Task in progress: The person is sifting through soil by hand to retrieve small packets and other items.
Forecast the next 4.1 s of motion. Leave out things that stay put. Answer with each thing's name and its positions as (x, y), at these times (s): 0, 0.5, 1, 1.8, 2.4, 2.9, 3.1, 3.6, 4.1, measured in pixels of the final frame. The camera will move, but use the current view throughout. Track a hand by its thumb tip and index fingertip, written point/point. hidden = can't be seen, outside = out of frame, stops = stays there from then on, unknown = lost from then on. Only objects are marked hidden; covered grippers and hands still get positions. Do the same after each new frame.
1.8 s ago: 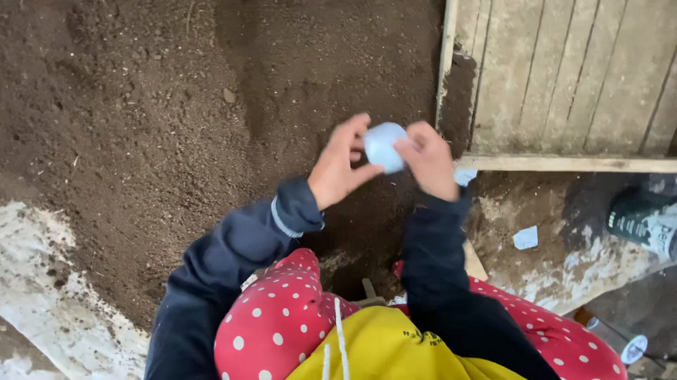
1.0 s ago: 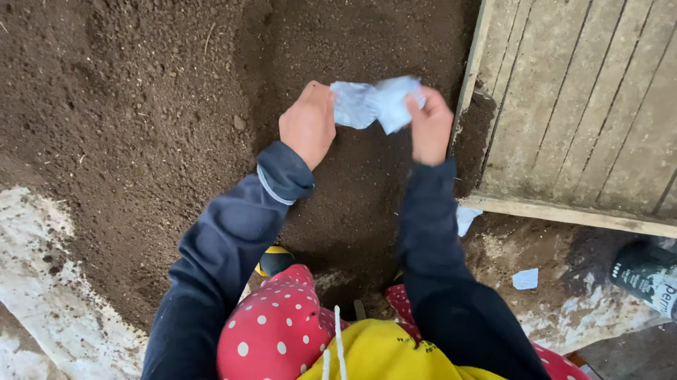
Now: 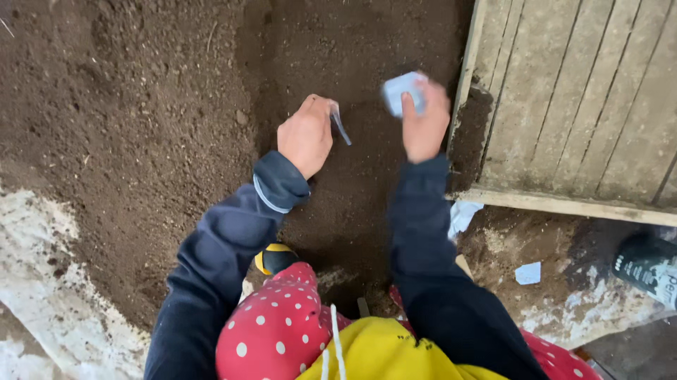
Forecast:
stack of pale blue plastic bags: (402, 93) (417, 94) stops
small clear plastic bag: (340, 123) (344, 126) (314, 131) (294, 119) (305, 116) (315, 114) (319, 113) hidden hidden
left hand: (326, 115)/(331, 111) (334, 121)/(334, 123) (319, 143)/(313, 131) (316, 150)/(309, 150) (293, 152)/(305, 130) (305, 135)/(303, 107) (314, 140)/(324, 113) (308, 146)/(305, 138) (305, 143)/(304, 134)
right hand: (406, 95)/(419, 82) (349, 118)/(347, 110) (367, 153)/(384, 136) outside (294, 59)/(276, 38) (324, 136)/(335, 105) (325, 120)/(317, 99) (323, 136)/(332, 99) (352, 121)/(336, 116)

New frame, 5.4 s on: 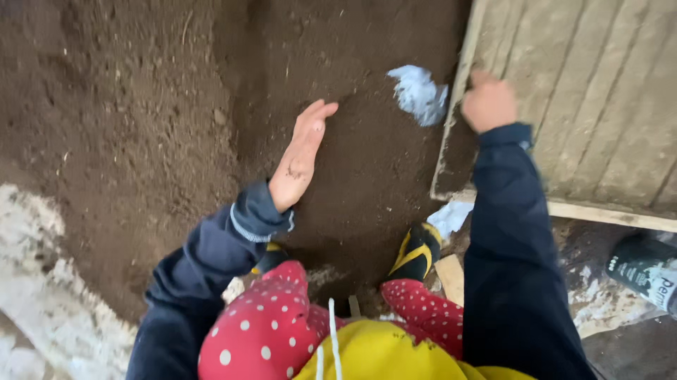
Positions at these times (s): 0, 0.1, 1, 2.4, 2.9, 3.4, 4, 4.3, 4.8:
small clear plastic bag: hidden hidden (345, 109) (314, 144) (296, 133) (288, 126) (280, 120) stops
left hand: (318, 128)/(333, 107) (316, 127)/(336, 107) (351, 133)/(330, 74) (299, 124)/(306, 116) (266, 138)/(277, 137) (299, 132)/(295, 129) (296, 147)/(296, 138) (290, 137)/(284, 145) (278, 139)/(283, 132)
right hand: (478, 94)/(474, 87) (463, 92)/(474, 66) (357, 99)/(346, 103) (308, 135)/(306, 129) (361, 89)/(362, 75) (336, 111)/(345, 105) (331, 8)/(313, 21) (334, 85)/(343, 64) (267, 44)/(258, 34)

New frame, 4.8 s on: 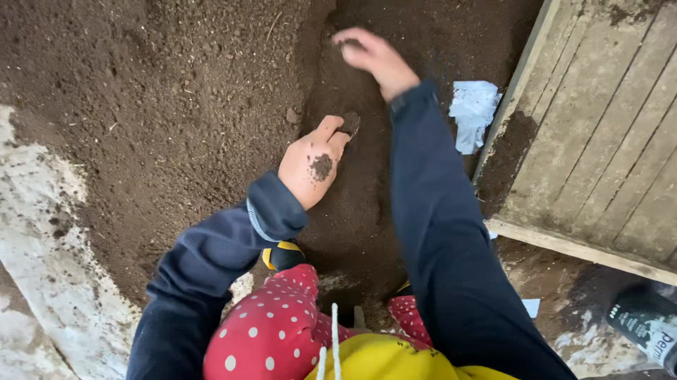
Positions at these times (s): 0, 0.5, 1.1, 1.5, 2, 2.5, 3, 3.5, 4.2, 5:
small clear plastic bag: (349, 125) (364, 124) (368, 128) (363, 133) (376, 147) (558, 104) (516, 120) hidden hidden hidden
small clear plastic bag: hidden hidden hidden hidden hidden hidden hidden (405, 161) (364, 146) hidden
left hand: (341, 144)/(345, 138) (358, 137)/(364, 120) (354, 149)/(355, 147) (351, 156)/(347, 148) (366, 109)/(385, 109) (388, 139)/(390, 110) (391, 151)/(405, 135) (415, 176)/(416, 134) (363, 164)/(361, 158) (362, 147)/(352, 150)
right hand: (345, 52)/(335, 40) (365, 136)/(384, 97) (356, 129)/(370, 111) (369, 145)/(381, 119) (383, 148)/(380, 135) (550, 110)/(544, 92) (509, 114)/(522, 107) (425, 161)/(432, 159) (411, 185)/(428, 175) (395, 69)/(395, 66)

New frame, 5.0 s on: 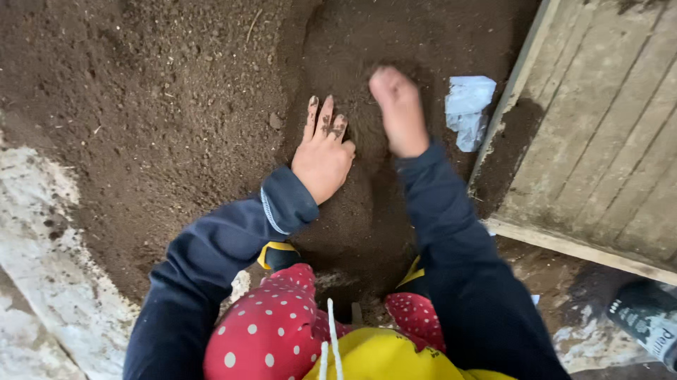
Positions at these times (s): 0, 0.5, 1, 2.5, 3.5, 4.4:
small clear plastic bag: hidden hidden (337, 129) (348, 139) (549, 100) hidden
left hand: (352, 152)/(342, 156) (328, 136)/(333, 130) (333, 159)/(336, 145) (335, 160)/(333, 147) (375, 141)/(377, 112) (396, 187)/(405, 148)
right hand: (384, 71)/(385, 66) (390, 118)/(376, 108) (354, 73)/(340, 66) (377, 132)/(366, 128) (542, 105)/(534, 86) (456, 136)/(456, 143)

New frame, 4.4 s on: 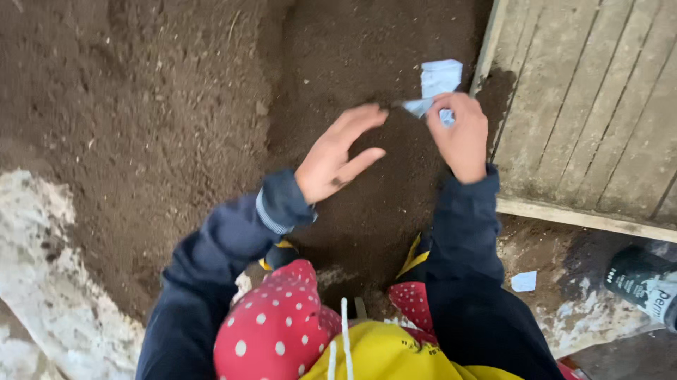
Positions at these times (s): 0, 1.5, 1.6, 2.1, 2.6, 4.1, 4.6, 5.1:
small clear plastic bag: (419, 107) hidden hidden hidden (322, 122) (335, 120) (330, 118) (478, 70)
left hand: (380, 150)/(384, 112) (329, 138)/(328, 137) (334, 127)/(326, 134) (325, 124)/(317, 126) (320, 141)/(320, 135) (322, 137)/(320, 125) (315, 87)/(323, 86) (343, 110)/(349, 87)
right hand: (432, 107)/(433, 113) (371, 74)/(375, 64) (377, 66)/(368, 51) (366, 74)/(365, 62) (314, 30)/(310, 22) (358, 134)/(371, 99) (335, 120)/(333, 101) (479, 78)/(469, 69)

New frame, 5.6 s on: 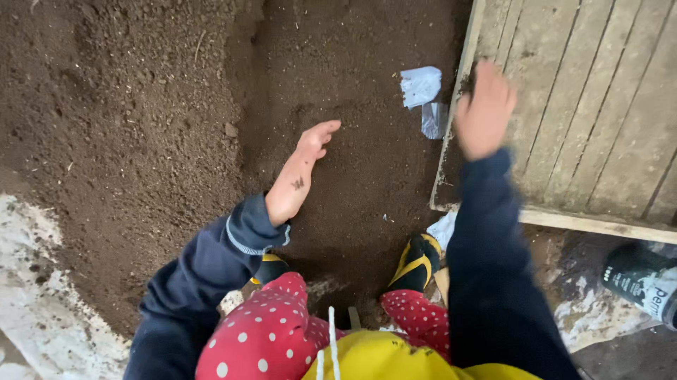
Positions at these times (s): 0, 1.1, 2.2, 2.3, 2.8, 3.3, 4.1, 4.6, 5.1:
small clear plastic bag: hidden (326, 129) (296, 147) (303, 139) hidden hidden (309, 126) hidden hidden
left hand: (315, 137)/(339, 121) (303, 131)/(303, 131) (303, 154)/(296, 145) (302, 147)/(298, 144) (310, 156)/(303, 155) (304, 155)/(286, 140) (295, 142)/(296, 121) (300, 147)/(301, 136) (297, 146)/(294, 137)
right hand: (460, 101)/(474, 67) (367, 116)/(371, 100) (356, 190)/(361, 169) (354, 152)/(344, 135) (334, 76)/(328, 64) (341, 106)/(338, 101) (318, 115)/(317, 105) (315, 128)/(325, 101) (313, 126)/(318, 111)

